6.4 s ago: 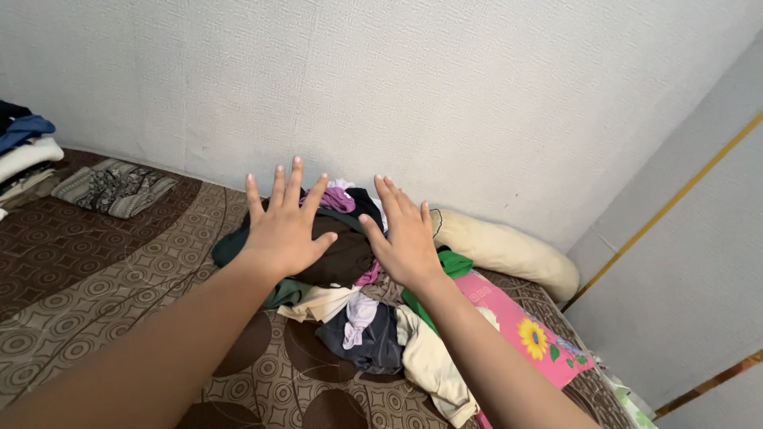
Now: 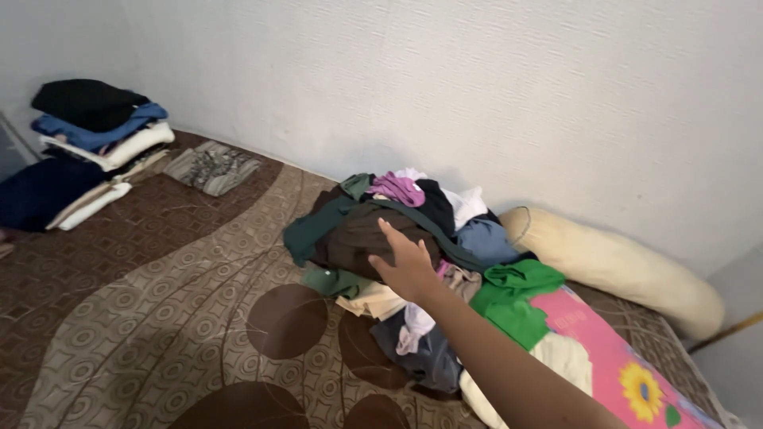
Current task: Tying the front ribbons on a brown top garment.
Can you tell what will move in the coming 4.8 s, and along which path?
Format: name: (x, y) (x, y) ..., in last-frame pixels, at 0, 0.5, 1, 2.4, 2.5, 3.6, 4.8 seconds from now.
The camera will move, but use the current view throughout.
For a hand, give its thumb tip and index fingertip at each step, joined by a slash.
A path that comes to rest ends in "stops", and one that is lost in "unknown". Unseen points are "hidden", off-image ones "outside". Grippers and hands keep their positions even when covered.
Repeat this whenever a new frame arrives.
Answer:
dark brown top with front ribbons: (364, 241) (364, 241) (364, 241) (465, 177) (480, 167) (413, 226) (300, 172)
right hand: (372, 259)/(382, 219) (359, 251)/(373, 217) (338, 245)/(355, 219) unknown

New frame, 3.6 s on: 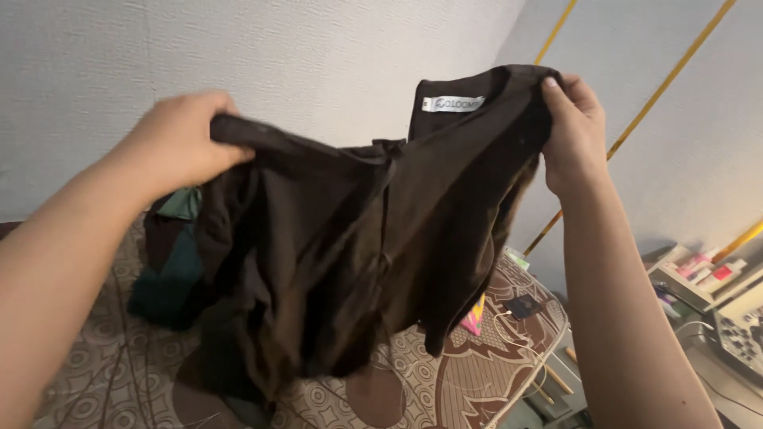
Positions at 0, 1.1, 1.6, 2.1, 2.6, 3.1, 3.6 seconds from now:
dark brown top with front ribbons: (376, 244) (242, 253) (141, 253) (178, 328) (238, 276) (244, 277) (207, 256)
right hand: (549, 82)/(539, 83) (302, 263)/(318, 240) (245, 263)/(224, 317) (262, 114)/(255, 111) (231, 118)/(211, 107) (326, 141)/(317, 135) (252, 216)/(248, 204)

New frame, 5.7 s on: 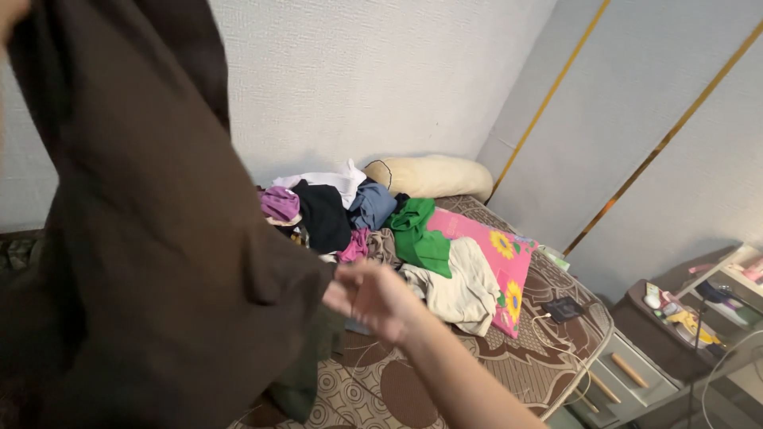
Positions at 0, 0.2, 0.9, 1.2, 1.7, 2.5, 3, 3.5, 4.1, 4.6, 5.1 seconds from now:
dark brown top with front ribbons: (167, 250) (172, 308) (274, 299) (234, 282) (239, 304) (293, 316) (267, 285) (271, 264) (301, 327) (274, 365) (232, 361)
right hand: (342, 272)/(355, 271) (320, 222)/(328, 222) (347, 174)/(360, 168) (348, 265)/(354, 233) (405, 201)/(387, 183) (418, 226)/(412, 213) (420, 192)/(416, 170) (444, 157)/(443, 180) (501, 228)/(497, 223) (507, 256)/(509, 256) (542, 331)/(538, 325)

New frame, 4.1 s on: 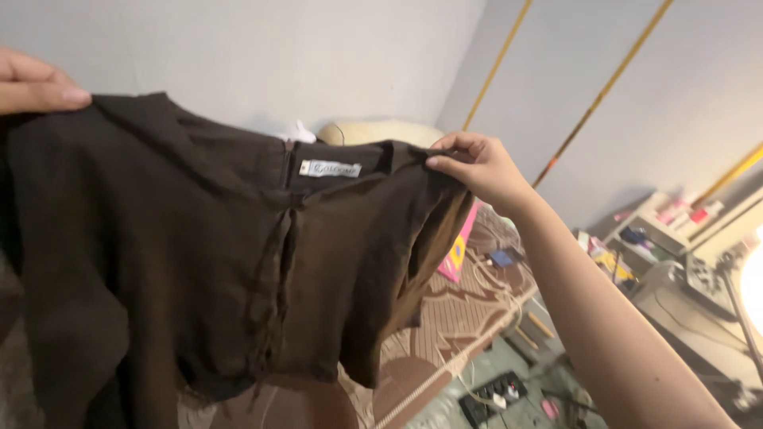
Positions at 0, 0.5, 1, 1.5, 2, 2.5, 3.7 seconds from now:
dark brown top with front ribbons: (250, 256) (218, 277) (181, 283) (273, 305) (319, 321) (319, 321) (311, 333)
right hand: (434, 161)/(432, 156) (435, 183)/(438, 184) (451, 235)/(449, 233) (442, 278)/(452, 270) (385, 335)/(406, 327) (337, 319)/(355, 316) (350, 331)/(347, 333)

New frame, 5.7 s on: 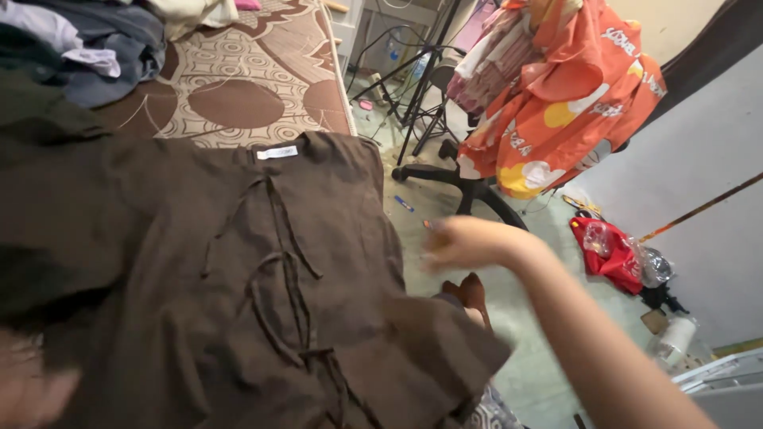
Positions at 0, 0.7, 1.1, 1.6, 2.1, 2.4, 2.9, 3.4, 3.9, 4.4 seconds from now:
dark brown top with front ribbons: (262, 292) (284, 284) (283, 279) (279, 279) (283, 273) (282, 277) (268, 275) (269, 268) (271, 263) (281, 260)
left hand: (84, 315)/(68, 318) (304, 230)/(291, 229) (298, 236)/(297, 237) (279, 211)/(280, 214) (275, 207)/(241, 174) (260, 194)/(258, 191) (249, 204)/(253, 205) (273, 173)/(253, 170) (264, 180)/(264, 174) (275, 196)/(276, 188)
right hand: (427, 272)/(436, 266) (301, 214)/(312, 212) (309, 216)/(302, 213) (305, 220)/(305, 221) (312, 208)/(306, 208) (311, 205)/(308, 204) (309, 190)/(303, 182) (309, 197)/(300, 187) (311, 188)/(309, 181) (312, 185)/(308, 176)

